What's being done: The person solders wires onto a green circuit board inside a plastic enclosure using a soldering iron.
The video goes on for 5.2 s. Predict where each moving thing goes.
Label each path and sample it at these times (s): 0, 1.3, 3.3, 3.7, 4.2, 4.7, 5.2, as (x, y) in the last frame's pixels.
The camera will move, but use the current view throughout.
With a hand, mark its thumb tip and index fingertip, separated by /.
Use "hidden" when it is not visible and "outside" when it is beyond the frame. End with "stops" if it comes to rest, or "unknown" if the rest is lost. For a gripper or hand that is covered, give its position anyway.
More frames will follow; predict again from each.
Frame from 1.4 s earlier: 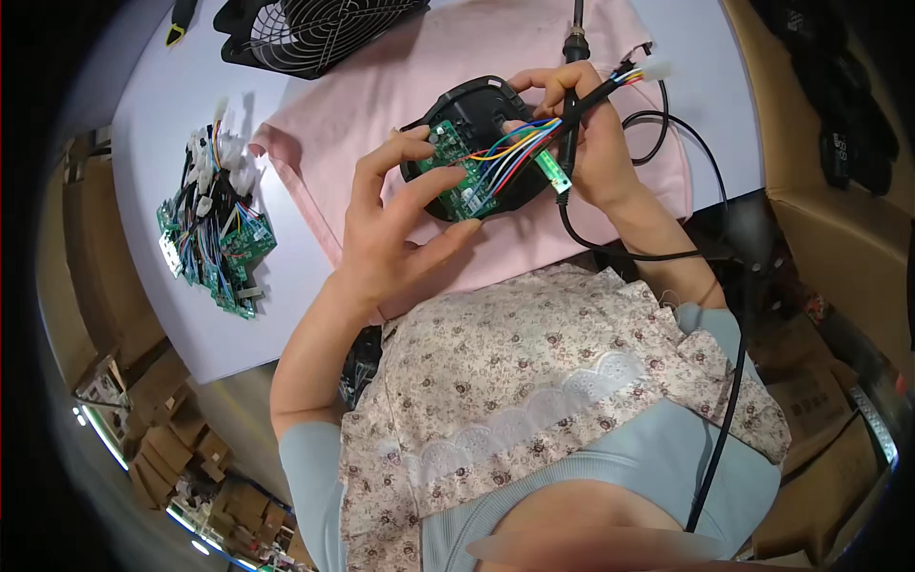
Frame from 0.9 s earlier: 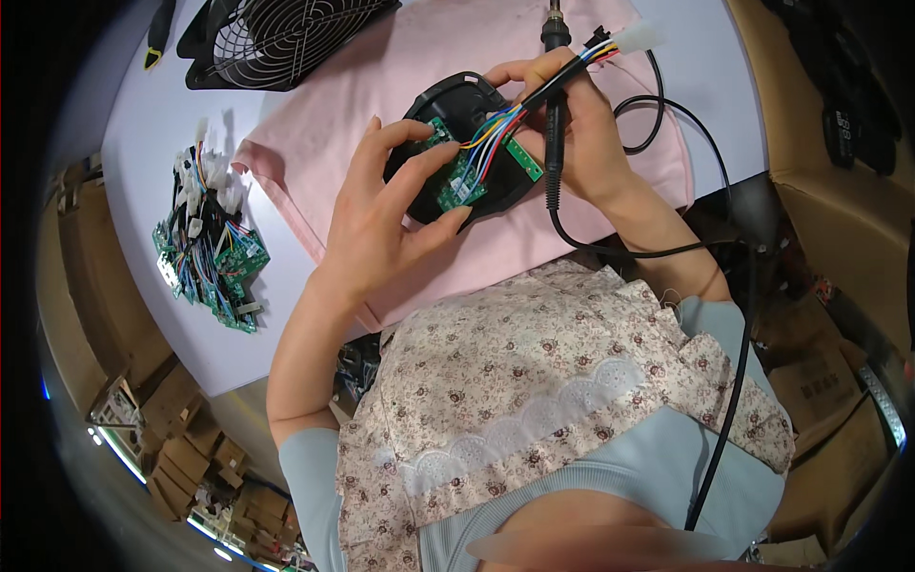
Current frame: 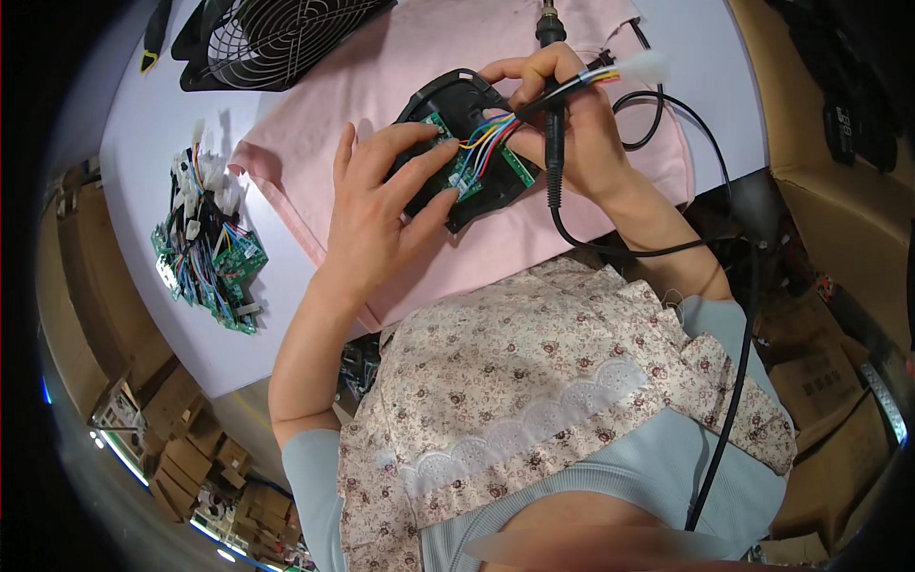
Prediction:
black soldering iron: (553, 83) (562, 77) (572, 75) (575, 78) (715, 90) (536, 125) (515, 136)
left hand: (450, 201)/(454, 144) (455, 202)/(460, 146) (446, 230)/(461, 187) (450, 231)/(463, 191) (452, 225)/(468, 176) (445, 225)/(474, 183) (454, 224)/(471, 186)
right hand: (495, 121)/(521, 88) (513, 118)/(531, 82) (522, 111)/(538, 75) (521, 108)/(544, 77) (651, 65)/(681, 66) (516, 175)/(504, 174) (510, 181)/(501, 179)

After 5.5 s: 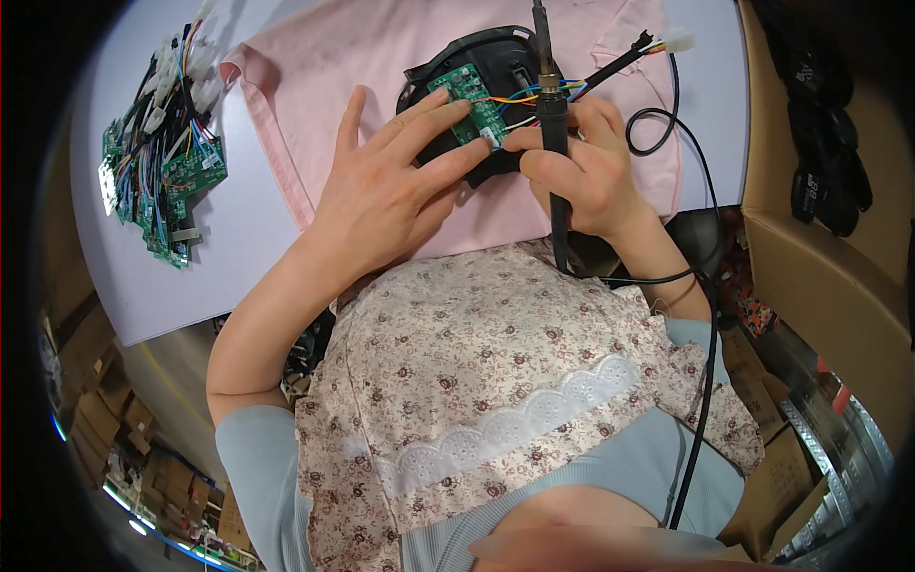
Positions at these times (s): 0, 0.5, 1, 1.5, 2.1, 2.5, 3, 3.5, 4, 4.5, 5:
black soldering iron: (553, 126) (556, 127) (578, 121) (663, 43) (618, 57) (614, 52) (608, 48) (605, 48) (605, 50) (606, 53) (652, 83)
right hand: (525, 170)/(521, 161) (529, 174)/(526, 163) (533, 172)/(530, 158) (702, 45)/(661, 27) (596, 22)/(619, 41) (591, 23)/(613, 39) (585, 17)/(609, 38) (584, 16)/(612, 40) (584, 20)/(612, 40) (592, 26)/(616, 44) (639, 53)/(666, 65)

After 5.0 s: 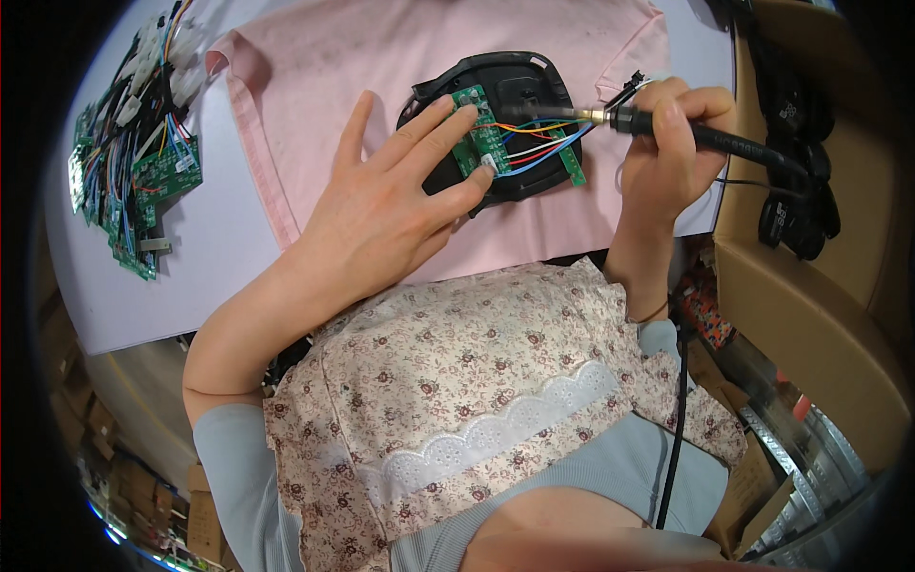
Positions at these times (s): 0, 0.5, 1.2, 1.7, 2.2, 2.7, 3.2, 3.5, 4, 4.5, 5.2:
black soldering iron: (659, 127) (628, 156) (623, 153) (622, 151) (640, 146) (595, 136) (594, 137) (592, 136) (594, 135) (739, 148) (732, 181)
right hand: (653, 97)/(675, 111) (614, 125)/(637, 138) (611, 123)/(633, 136) (611, 122)/(636, 136) (632, 112)/(657, 129) (570, 102)/(603, 116) (568, 102)/(601, 116) (570, 102)/(602, 116) (568, 102)/(601, 118) (733, 146)/(733, 118) (757, 272)/(731, 150)

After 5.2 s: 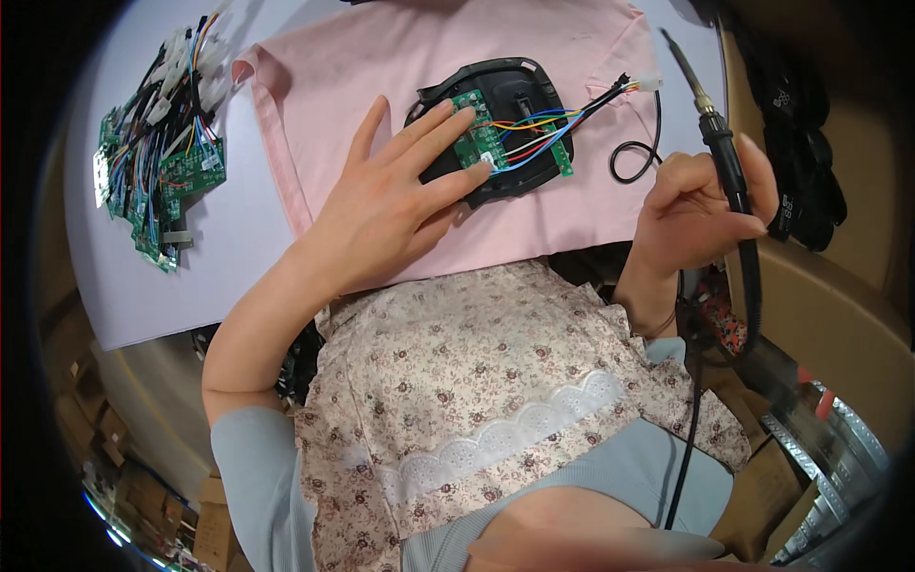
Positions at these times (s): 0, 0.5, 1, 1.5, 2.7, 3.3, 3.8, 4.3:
black soldering iron: (723, 157) (617, 138) (593, 151) (590, 150) (665, 124) (608, 163) (571, 161) (585, 122)
black plastic enclosure: (493, 130) (496, 131) (497, 132) (495, 131) (493, 126) (475, 131) (468, 135) (467, 135)
green circuit board with colored wires: (479, 136) (484, 136) (485, 137) (483, 136) (480, 134) (459, 138) (455, 151) (458, 146)
left hand: (446, 209)/(479, 171) (451, 211)/(482, 176) (452, 214)/(482, 179) (451, 215)/(483, 179) (453, 195)/(486, 158) (471, 196)/(464, 123) (473, 165)/(480, 141) (462, 145)/(484, 107)
right hand: (758, 242)/(721, 130) (588, 108)/(624, 123) (565, 118)/(598, 135) (559, 118)/(593, 135) (643, 108)/(658, 80) (534, 172)/(576, 156) (507, 177)/(544, 165) (508, 138)/(551, 121)

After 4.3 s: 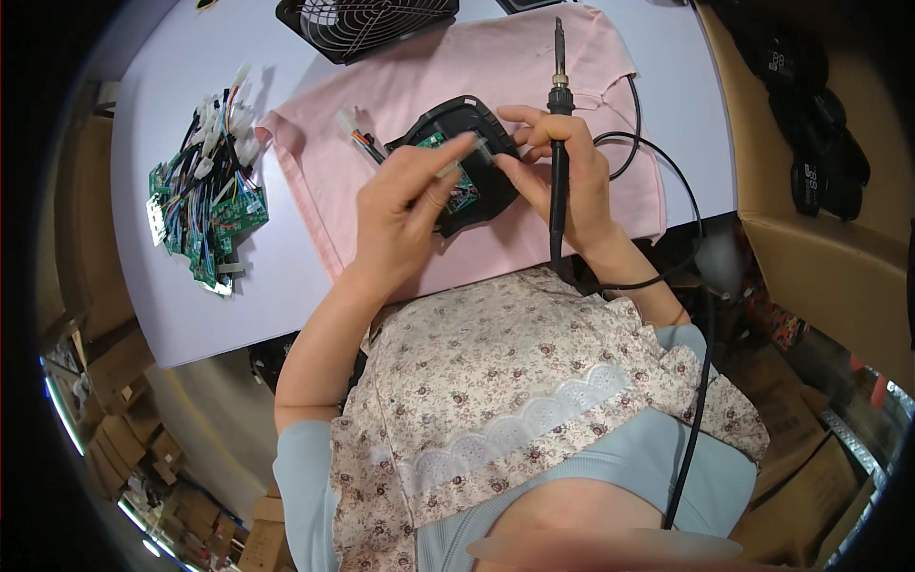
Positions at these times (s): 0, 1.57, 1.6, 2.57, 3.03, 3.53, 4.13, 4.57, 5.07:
black soldering iron: (560, 132) (552, 144) (552, 144) (607, 115) (586, 132) stops
black plastic enclosure: (456, 163) (458, 172) (458, 172) (468, 173) stops
left hand: (453, 173)/(464, 137) (474, 180)/(477, 158) (473, 180)/(477, 158) (476, 183)/(482, 161) (477, 188)/(484, 160) (480, 186)/(486, 162) stops
right hand: (496, 160)/(528, 138) (506, 160)/(528, 147) (506, 160)/(528, 147) (597, 103)/(607, 108) (575, 105)/(591, 126) (569, 110)/(585, 129) stops

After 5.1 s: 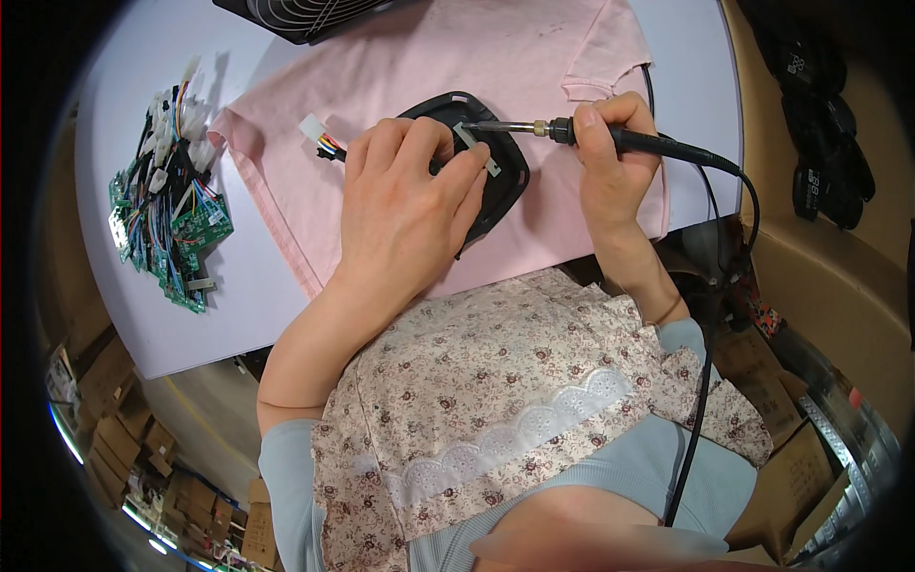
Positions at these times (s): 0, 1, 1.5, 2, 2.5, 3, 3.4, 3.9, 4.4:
black soldering iron: (592, 134) (592, 136) (592, 137) (635, 157) (616, 189) stops
right hand: (575, 107)/(592, 129) (573, 107)/(592, 131) (574, 110)/(592, 132) (624, 135)/(640, 148) (604, 166)/(625, 181) stops

